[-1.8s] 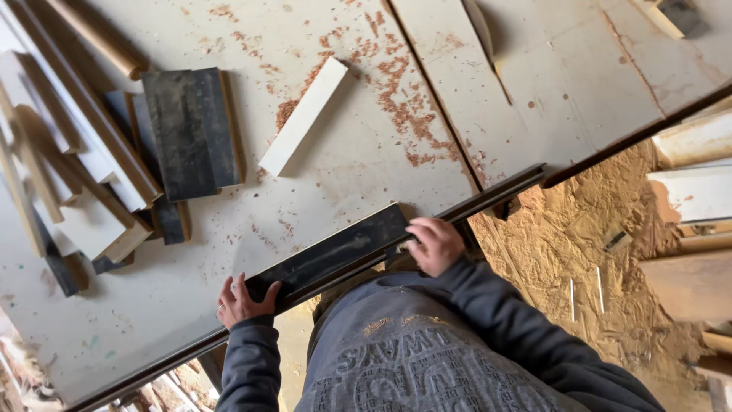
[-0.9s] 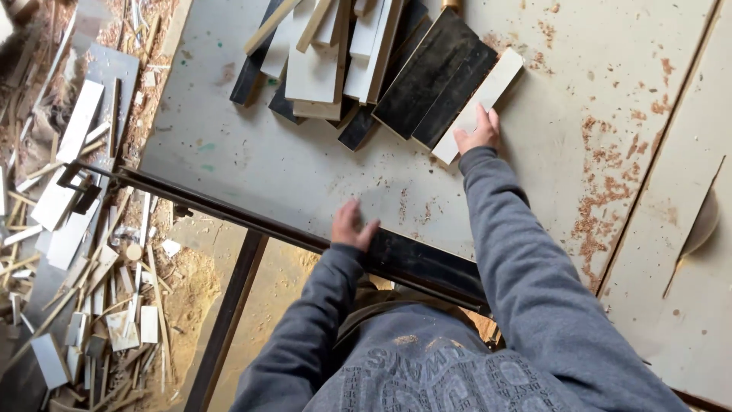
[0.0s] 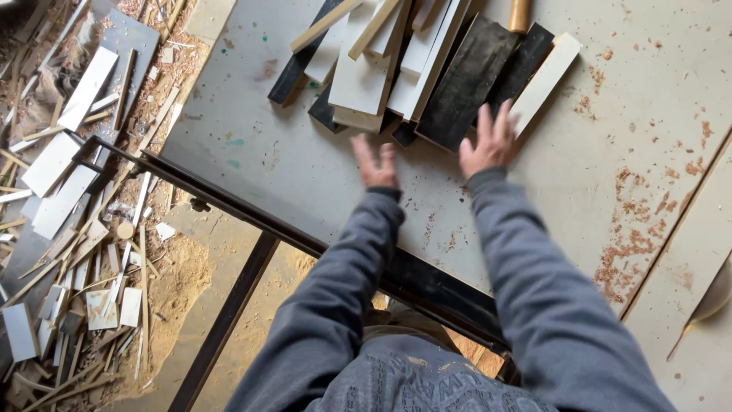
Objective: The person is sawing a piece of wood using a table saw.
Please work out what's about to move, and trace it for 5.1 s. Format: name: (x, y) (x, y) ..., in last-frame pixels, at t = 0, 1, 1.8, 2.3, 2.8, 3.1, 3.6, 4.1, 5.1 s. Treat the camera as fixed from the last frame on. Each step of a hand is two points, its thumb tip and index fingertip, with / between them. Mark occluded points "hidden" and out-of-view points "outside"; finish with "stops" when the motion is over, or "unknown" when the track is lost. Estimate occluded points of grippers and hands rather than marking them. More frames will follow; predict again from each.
long black board: (444, 293) (444, 293) (444, 293) (444, 293) (476, 263) (492, 271) (471, 254) (478, 242) (510, 262)
short white board: (541, 87) (603, 60) stops
wide black board: (467, 82) (538, 6) stops
narrow black board: (520, 66) (578, 40) stops
sliding saw table with dark metal fence: (417, 183) (417, 183) (417, 183) (417, 183) (457, 142) (484, 145) (468, 141) (466, 137) (473, 126)
left hand: (387, 144)/(352, 133) (373, 144)/(336, 118) (331, 72)/(289, 66) (406, 261)/(413, 233) (479, 284)/(491, 254) (497, 294)/(504, 268) (489, 280)/(483, 268) (499, 271)/(501, 246) (515, 278)/(525, 249)
right hand: (465, 140)/(485, 104) (416, 156)/(441, 129) (411, 159)/(432, 140) (458, 179)/(467, 169) (566, 371)/(590, 364) (623, 385)/(643, 384) (653, 374)/(643, 377) (659, 349)/(652, 355) (655, 361)/(659, 367)

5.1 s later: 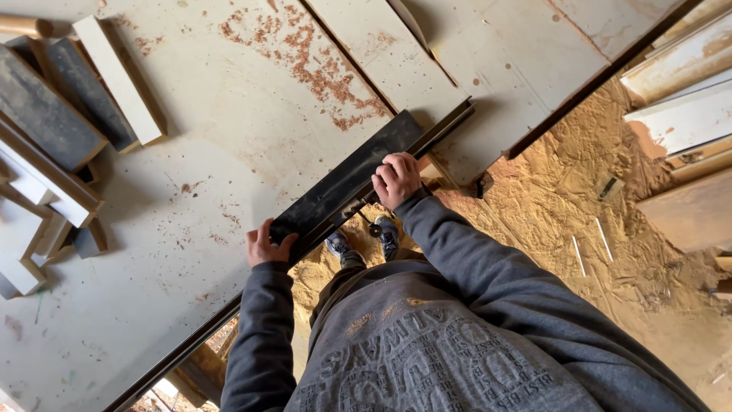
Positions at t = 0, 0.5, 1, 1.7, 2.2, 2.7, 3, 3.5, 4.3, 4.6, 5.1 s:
long black board: (345, 180) (378, 140) (381, 146) (377, 143) (389, 141) (408, 140) (404, 145) (399, 147) (401, 146) (401, 144) (399, 139)
sliding saw table with dark metal fence: (177, 195) (163, 201) (170, 199) (167, 202) (171, 198) (179, 191) (176, 198) (170, 203) (171, 202) (173, 200) (175, 195)
left hand: (295, 236)/(271, 220) (331, 201)/(307, 182) (333, 206)/(309, 185) (348, 224)/(318, 184) (350, 224)/(325, 182) (358, 218)/(336, 178) (351, 225)/(331, 184) (350, 229)/(340, 191) (351, 229)/(343, 190) (351, 225)/(344, 186) (351, 220)/(340, 183)
right hand: (374, 174)/(381, 173) (368, 163)/(367, 141) (369, 161)/(366, 133) (369, 161)/(367, 130) (386, 149)/(374, 128) (399, 137)/(383, 122) (397, 148)/(378, 131) (399, 144)/(378, 135) (401, 143)/(380, 135) (401, 141)/(382, 132) (399, 134)/(379, 126)

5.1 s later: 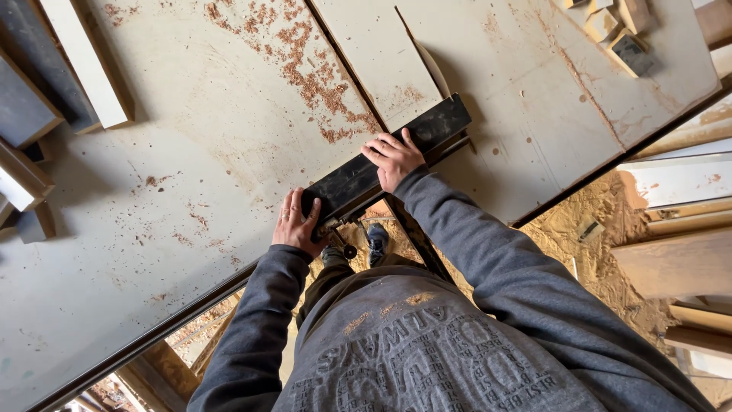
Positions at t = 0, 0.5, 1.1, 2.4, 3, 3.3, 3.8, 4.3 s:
long black board: (384, 159) (384, 156) (379, 150) (363, 147) (368, 181) (367, 181) (373, 176) (375, 172)
sliding saw table with dark metal fence: (144, 189) (144, 187) (145, 185) (134, 188) (127, 204) (125, 210) (125, 211) (125, 204)
left hand: (326, 238)/(319, 199) (327, 234)/(318, 196) (323, 229)/(316, 192) (315, 227)/(307, 189) (316, 249)/(300, 214) (315, 252)/(300, 218) (314, 253)/(307, 214) (319, 247)/(314, 208)
right hand: (383, 159)/(365, 149) (382, 156)/(364, 147) (378, 151)/(360, 142) (364, 143)/(348, 138) (369, 173)/(353, 164) (366, 181)/(351, 168) (366, 178)/(349, 165) (369, 176)/(352, 162)

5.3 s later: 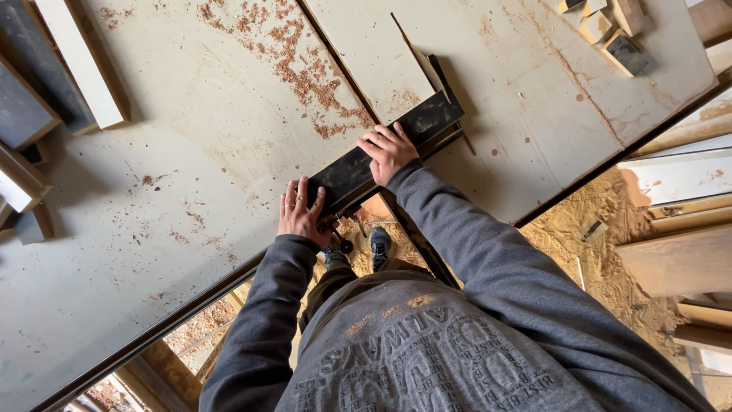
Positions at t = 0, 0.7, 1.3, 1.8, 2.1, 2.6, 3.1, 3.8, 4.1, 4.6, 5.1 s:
long black board: (383, 153) (376, 146) (364, 136) (362, 156) (372, 177) (375, 191) (375, 189) (378, 180) (378, 176) (377, 174) (376, 171)
sliding saw table with dark metal fence: (140, 188) (141, 184) (130, 187) (120, 202) (125, 217) (120, 231) (116, 228) (122, 226) stops
left hand: (329, 228)/(323, 188) (332, 219)/(321, 181) (322, 209)/(308, 173) (318, 226)/(306, 189) (323, 251)/(311, 211) (316, 265)/(314, 224) (311, 266)/(318, 224) (318, 263)/(320, 219) (319, 255)/(321, 215) stops
right hand: (378, 154)/(360, 142) (373, 147)/(356, 136) (359, 135)/(342, 127) (359, 152)/(343, 142) (369, 177)/(353, 164) (368, 195)/(354, 178) (366, 195)/(353, 177) (370, 187)/(356, 172) (370, 182)/(355, 168) (369, 180)/(354, 167) (368, 175)/(353, 163)

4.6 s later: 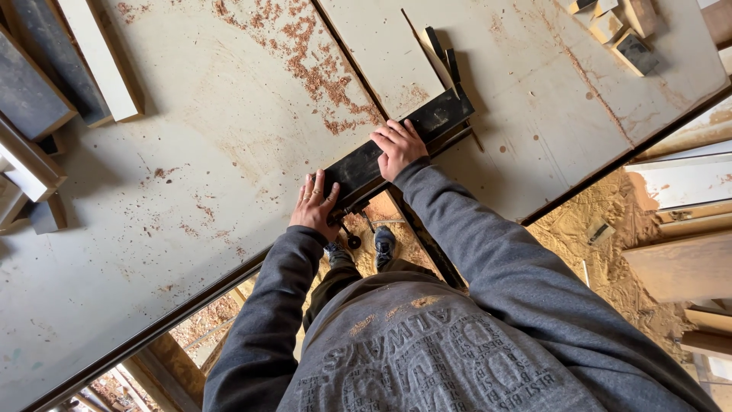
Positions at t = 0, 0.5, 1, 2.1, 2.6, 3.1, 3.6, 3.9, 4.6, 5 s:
long black board: (396, 143) (394, 140) (390, 140) (385, 150) (388, 172) (396, 169) (395, 169) (395, 164) stops
sliding saw table with dark metal fence: (152, 181) (152, 178) (153, 179) (148, 187) (145, 204) stops
left hand: (334, 223)/(339, 183) (335, 220)/(337, 179) (335, 215)/(336, 176) (332, 222)/(332, 182) (331, 248)/(334, 205) (325, 250)/(341, 206) (323, 249)/(338, 206) (324, 247)/(335, 202) (327, 243)/(336, 202) (329, 240)/(336, 200)
right hand: (388, 148)/(373, 135) (386, 144)/(371, 132) (383, 140)/(369, 128) (378, 147)/(365, 136) (383, 174)/(371, 158) (382, 178)/(371, 158) (383, 176)/(371, 159) (383, 173)/(370, 156) stops

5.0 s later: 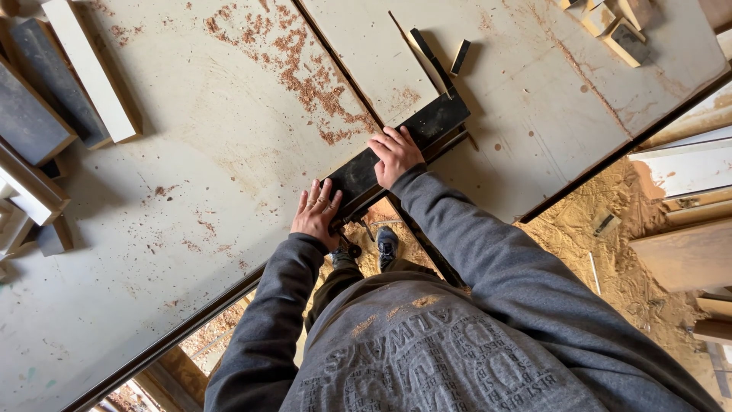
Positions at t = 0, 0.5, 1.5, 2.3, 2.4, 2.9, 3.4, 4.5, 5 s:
long black board: (396, 148) (395, 146) (389, 139) (383, 157) (384, 162) (389, 174) (392, 169) (393, 158) (393, 154)
sliding saw table with dark metal fence: (152, 199) (153, 197) (159, 203) (146, 205) (146, 207) (143, 222) (141, 219) (140, 213) (144, 212)
left hand: (335, 231)/(340, 191) (338, 229)/(340, 188) (336, 226)/(340, 181) (330, 233)/(334, 195) (328, 238)/(334, 200) (324, 253)/(340, 214) (326, 256)/(343, 211) (328, 245)/(343, 199) (329, 244)/(344, 198)
right hand: (384, 157)/(372, 141) (384, 154)/(370, 140) (380, 143)/(367, 133) (377, 156)/(365, 146) (379, 161)/(367, 150) (379, 180)/(368, 162) (379, 177)/(368, 160) (379, 168)/(367, 153) (379, 167)/(368, 152)

